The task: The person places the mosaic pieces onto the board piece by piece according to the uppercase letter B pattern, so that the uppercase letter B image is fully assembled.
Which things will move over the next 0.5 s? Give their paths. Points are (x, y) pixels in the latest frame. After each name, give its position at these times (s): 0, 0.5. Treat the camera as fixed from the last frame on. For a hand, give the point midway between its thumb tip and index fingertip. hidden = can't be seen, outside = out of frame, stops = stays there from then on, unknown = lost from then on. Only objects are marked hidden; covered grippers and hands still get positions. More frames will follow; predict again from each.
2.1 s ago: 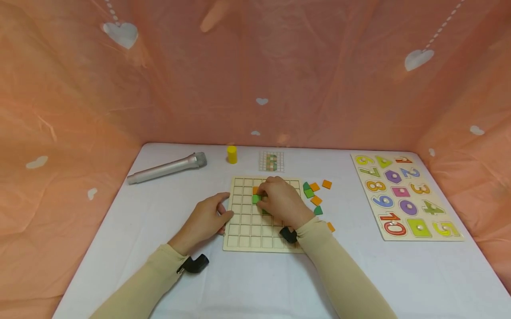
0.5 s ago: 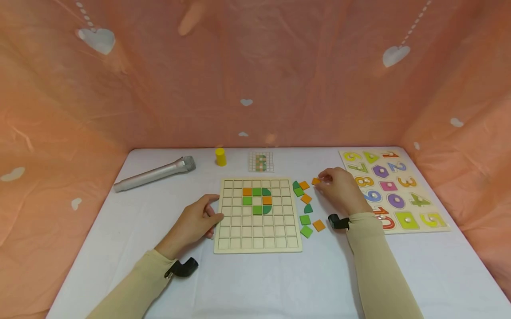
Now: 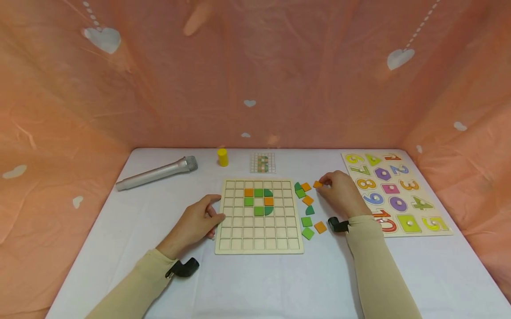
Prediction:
orange square tile: (317, 184) (299, 185)
right hand: (316, 187) (296, 187)

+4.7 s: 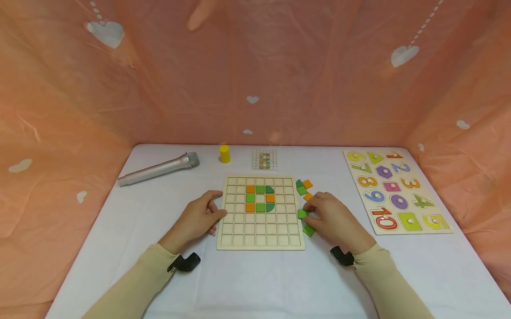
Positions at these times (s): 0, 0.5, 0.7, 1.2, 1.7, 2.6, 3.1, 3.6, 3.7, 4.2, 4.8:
light green square tile: (302, 214) (264, 211) (252, 215) stops
orange square tile: (308, 197) (308, 197) (308, 197) (308, 197) (308, 197) (308, 197) (308, 196) (308, 196) (310, 196) (313, 195) (285, 202)
right hand: (301, 216) (263, 214) (252, 217) (248, 219) (249, 218) (252, 218) (294, 200) (306, 197) (307, 197) (314, 197) (287, 205)

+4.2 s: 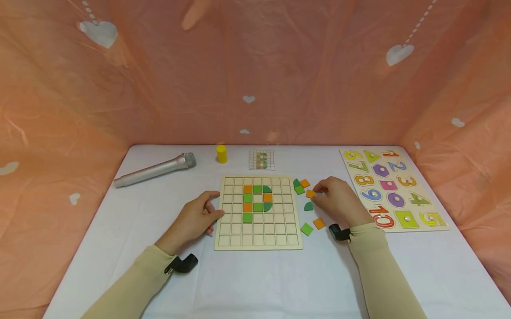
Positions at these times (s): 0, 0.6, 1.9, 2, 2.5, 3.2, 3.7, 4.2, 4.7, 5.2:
orange square tile: (311, 194) (282, 202) (257, 217) stops
dark green quarter-circle tile: (308, 206) (308, 206) (308, 206) (308, 206) (308, 206) (308, 206) (306, 206) (302, 205) (303, 204) (280, 209)
right hand: (312, 196) (284, 205) (259, 219) (259, 219) (258, 219) (296, 205) (306, 206) (300, 207) (300, 207) (278, 213)

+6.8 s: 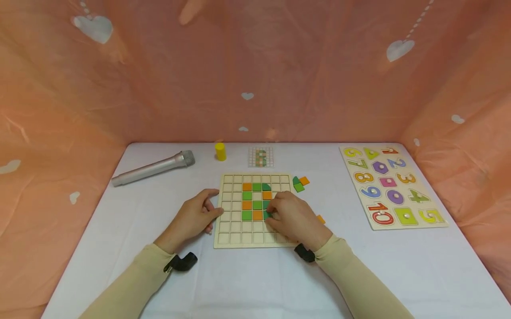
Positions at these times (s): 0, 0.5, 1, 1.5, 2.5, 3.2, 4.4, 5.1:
orange square tile: (304, 181) (304, 181) (304, 181) (304, 181) (304, 180) (305, 186) (247, 226) (246, 226)
right hand: (266, 217) (271, 213) (283, 202) (293, 196) (305, 182) (305, 189) (248, 228) (250, 224)

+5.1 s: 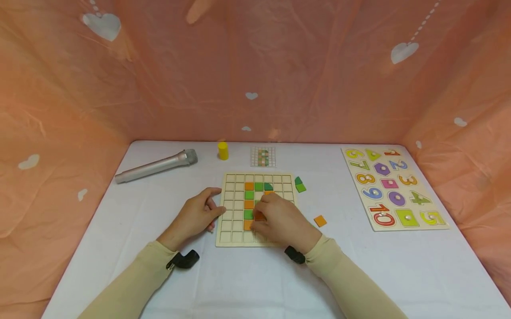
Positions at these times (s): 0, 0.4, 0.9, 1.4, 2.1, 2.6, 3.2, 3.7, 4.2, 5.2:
light green square tile: (300, 187) (300, 187) (300, 188) (300, 187) (302, 187) (289, 193) (255, 229) (248, 236) stops
right hand: (252, 223) (279, 199) (301, 190) (299, 190) (303, 191) (290, 195) (257, 231) (252, 237) (250, 238) (278, 228)

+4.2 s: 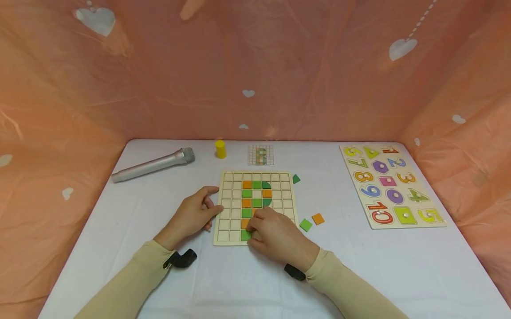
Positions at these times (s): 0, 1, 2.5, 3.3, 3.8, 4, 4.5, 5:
orange square tile: (318, 219) hidden (306, 214) (259, 232) stops
right hand: (248, 237) (276, 227) (304, 216) (257, 234) (255, 236) (255, 236) (257, 236) (288, 224)

